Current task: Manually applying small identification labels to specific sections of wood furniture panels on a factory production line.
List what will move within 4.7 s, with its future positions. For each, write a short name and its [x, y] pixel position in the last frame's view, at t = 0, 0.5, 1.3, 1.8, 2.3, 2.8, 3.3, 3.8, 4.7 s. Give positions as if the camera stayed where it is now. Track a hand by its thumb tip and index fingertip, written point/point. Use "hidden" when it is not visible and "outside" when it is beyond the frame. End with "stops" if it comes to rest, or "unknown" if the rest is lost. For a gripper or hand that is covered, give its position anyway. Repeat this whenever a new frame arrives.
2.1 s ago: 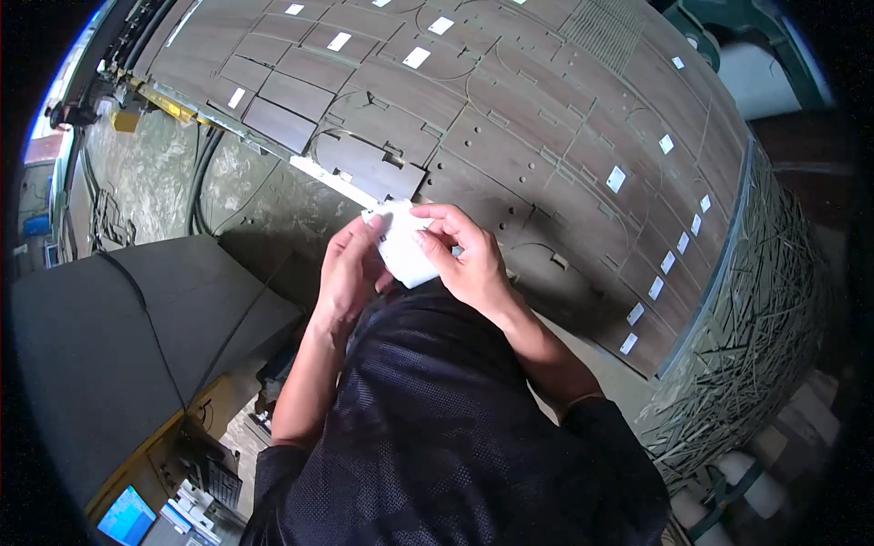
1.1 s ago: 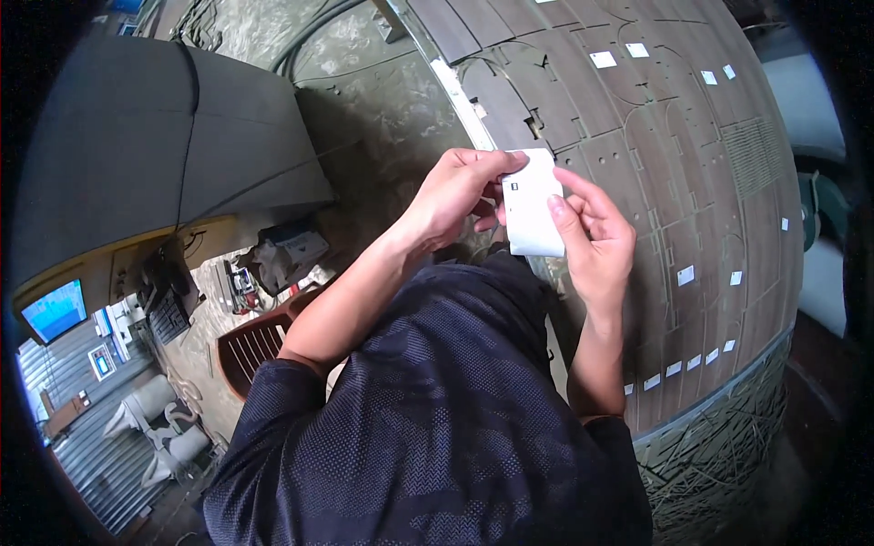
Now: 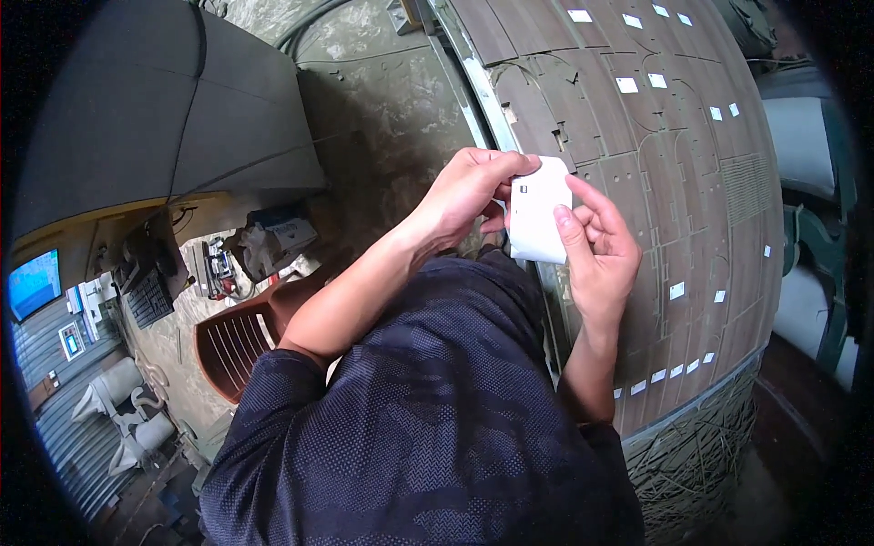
white label backing strip: [539, 209] [534, 213] [531, 215] [532, 211] [538, 222] [557, 236] [561, 245] [543, 243] [544, 238]
left hand: [532, 161]/[541, 182] [525, 163]/[533, 186] [525, 166]/[535, 190] [530, 162]/[541, 184] [530, 169]/[544, 186] [552, 180]/[557, 200] [567, 195]/[567, 222] [547, 186]/[526, 227] [545, 185]/[541, 220]
right hand: [560, 214]/[572, 178] [554, 216]/[568, 179] [551, 221]/[566, 183] [554, 221]/[567, 190] [559, 232]/[583, 202] [575, 246]/[601, 219] [577, 257]/[598, 226] [561, 253]/[585, 219] [560, 250]/[589, 217]

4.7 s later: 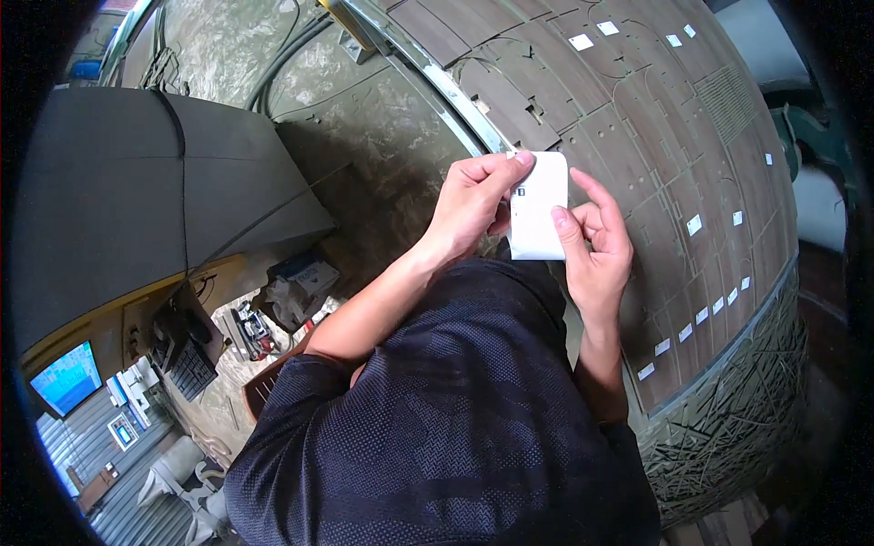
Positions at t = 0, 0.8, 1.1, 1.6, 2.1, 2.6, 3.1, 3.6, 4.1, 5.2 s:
white label backing strip: [538, 206] [535, 206] [560, 205] [600, 206] [555, 243] [491, 323] [474, 359] [471, 355] [411, 345] [418, 369]
left hand: [523, 156]/[530, 190] [510, 151]/[529, 163] [542, 153]/[555, 166] [576, 160]/[588, 181] [528, 207]/[542, 223] [469, 291]/[475, 319] [452, 326]/[460, 353] [449, 330]/[469, 349] [376, 330]/[402, 342] [376, 346]/[408, 358]
right hand: [556, 212]/[575, 174] [556, 209]/[571, 172] [582, 208]/[597, 175] [614, 207]/[620, 180] [574, 249]/[578, 219] [510, 332]/[513, 304] [491, 366]/[490, 339] [493, 361]/[488, 334] [416, 342]/[402, 316] [438, 372]/[424, 345]

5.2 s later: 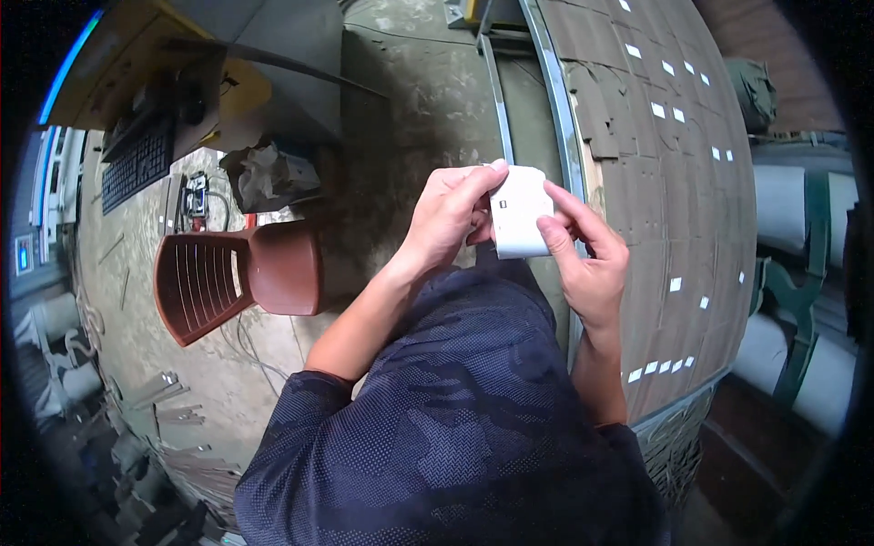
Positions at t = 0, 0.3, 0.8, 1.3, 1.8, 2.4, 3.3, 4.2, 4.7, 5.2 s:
white label backing strip: [522, 212] [542, 223] [560, 214] [559, 195] [602, 140] [618, 124] [628, 129] [598, 150] [579, 162] [563, 103]
small white label: hidden hidden hidden hidden hidden [694, 168] [690, 212] stops
left hand: [495, 162]/[511, 198] [526, 174]/[536, 213] [549, 168]/[550, 210] [543, 146]/[533, 179] [581, 104]/[584, 123] [615, 100]/[612, 117] [627, 120]/[624, 130] [584, 127]/[585, 150] [559, 134]/[554, 154] [542, 81]/[544, 97]
right hand: [544, 223]/[551, 184] [563, 238]/[576, 202] [579, 237]/[593, 202] [576, 211]/[584, 185] [623, 155]/[624, 141] [699, 172]/[699, 172] [692, 212]/[710, 224] [615, 161]/[617, 141] [599, 169]/[602, 153] [670, 121]/[671, 114]

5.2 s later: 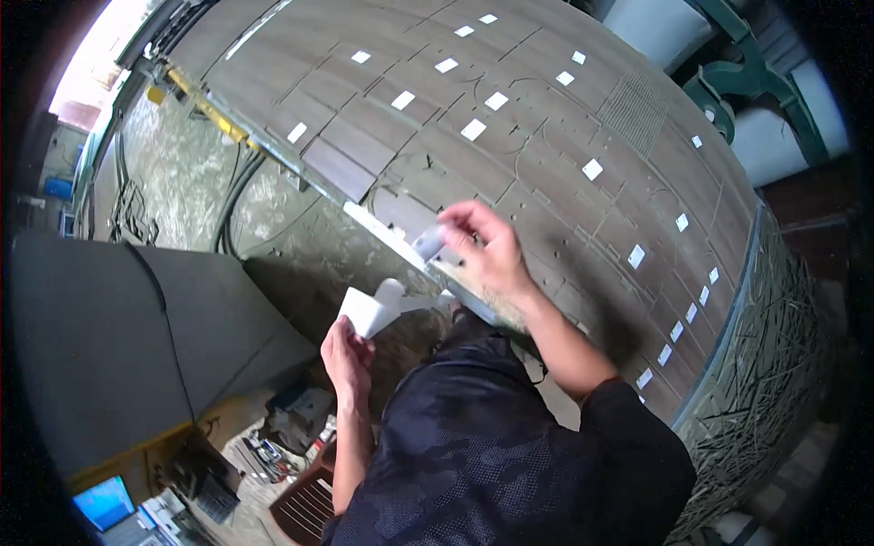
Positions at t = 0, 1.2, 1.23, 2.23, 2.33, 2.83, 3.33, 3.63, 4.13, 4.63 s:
white label backing strip: [369, 310] [391, 242] [391, 241] [319, 312] [314, 325] [309, 360] [308, 371] [303, 378] [303, 390] [286, 388]
small white label: [429, 243] [561, 110] stops
left hand: [338, 318]/[352, 330] [359, 248]/[373, 260] [361, 248]/[374, 258] [332, 340]/[304, 292] [326, 353]/[297, 303] [323, 389]/[290, 331] [326, 400]/[287, 344] [322, 407]/[281, 354] [302, 409]/[286, 367] [277, 402]/[271, 365]
right hand: [447, 233]/[442, 221] [558, 109]/[574, 96] [560, 108]/[578, 96] [329, 303]/[318, 270] [323, 317]/[311, 286] [321, 359]/[309, 329] [322, 380]/[310, 348] [319, 385]/[306, 355] [318, 394]/[302, 366] [304, 398]/[288, 370]

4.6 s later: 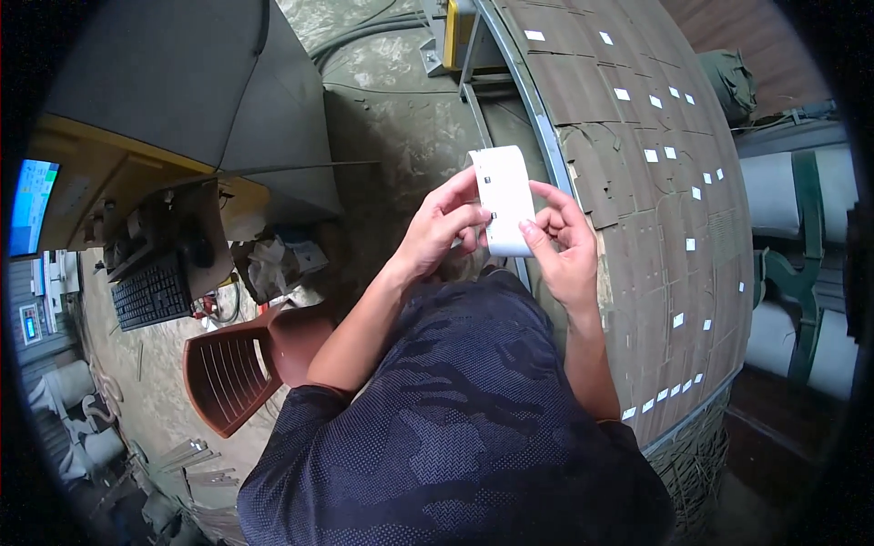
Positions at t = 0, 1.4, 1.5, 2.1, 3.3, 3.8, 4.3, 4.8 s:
white label backing strip: [505, 202] [499, 65] [502, 70] [550, 243] [629, 342] [628, 340] [635, 340] [614, 327]
left hand: [487, 208]/[495, 169] [489, 81]/[481, 66] [495, 88]/[488, 71] [535, 243]/[558, 224] [615, 350]/[628, 313] [620, 319]/[620, 328] [623, 325]/[622, 334] [611, 323]/[607, 332]
right hand: [525, 226]/[533, 189] [523, 71]/[525, 51] [525, 78]/[529, 60] [560, 262]/[579, 245] [642, 345]/[648, 324] [638, 342]/[647, 327] [647, 351]/[649, 346] [652, 310]/[651, 307]

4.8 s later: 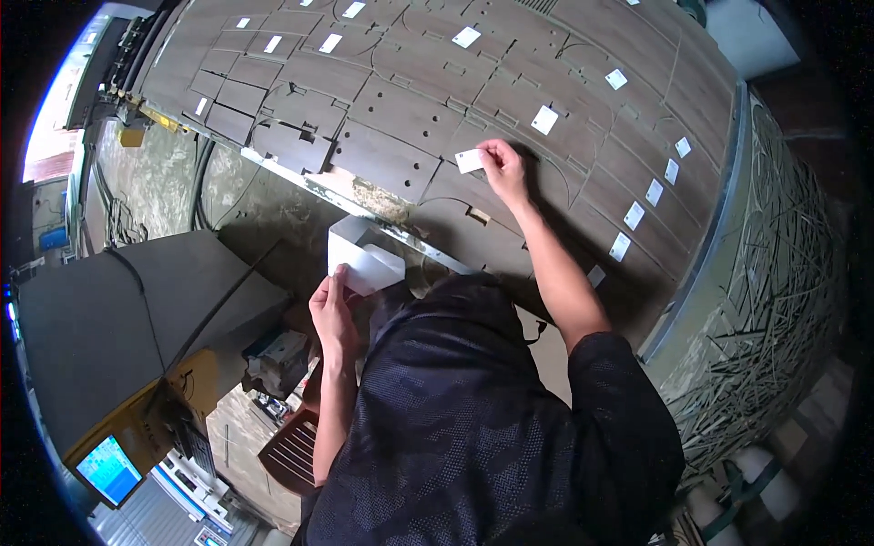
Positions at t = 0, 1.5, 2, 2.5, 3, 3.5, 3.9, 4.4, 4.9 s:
white label backing strip: [361, 259] [383, 258] [386, 256] [387, 254] [388, 261] [402, 253] [392, 261] [356, 266] [319, 304]
small white label: [470, 160] [520, 158] [522, 159] [522, 147] [538, 66] [575, 92] [572, 93] [563, 98] [563, 98]
left hand: [338, 267]/[352, 274] [352, 265]/[367, 270] [355, 261]/[368, 272] [356, 261]/[367, 275] [356, 275]/[370, 283] [370, 259]/[383, 277] [376, 267]/[377, 256] [364, 287]/[340, 246] [298, 299]/[312, 312]
right hand: [484, 150]/[482, 147] [528, 153]/[524, 143] [529, 153]/[526, 143] [530, 138]/[525, 131] [549, 61]/[548, 59] [574, 92]/[580, 79] [574, 91]/[611, 78] [376, 246]/[369, 222] [337, 304]/[326, 277]

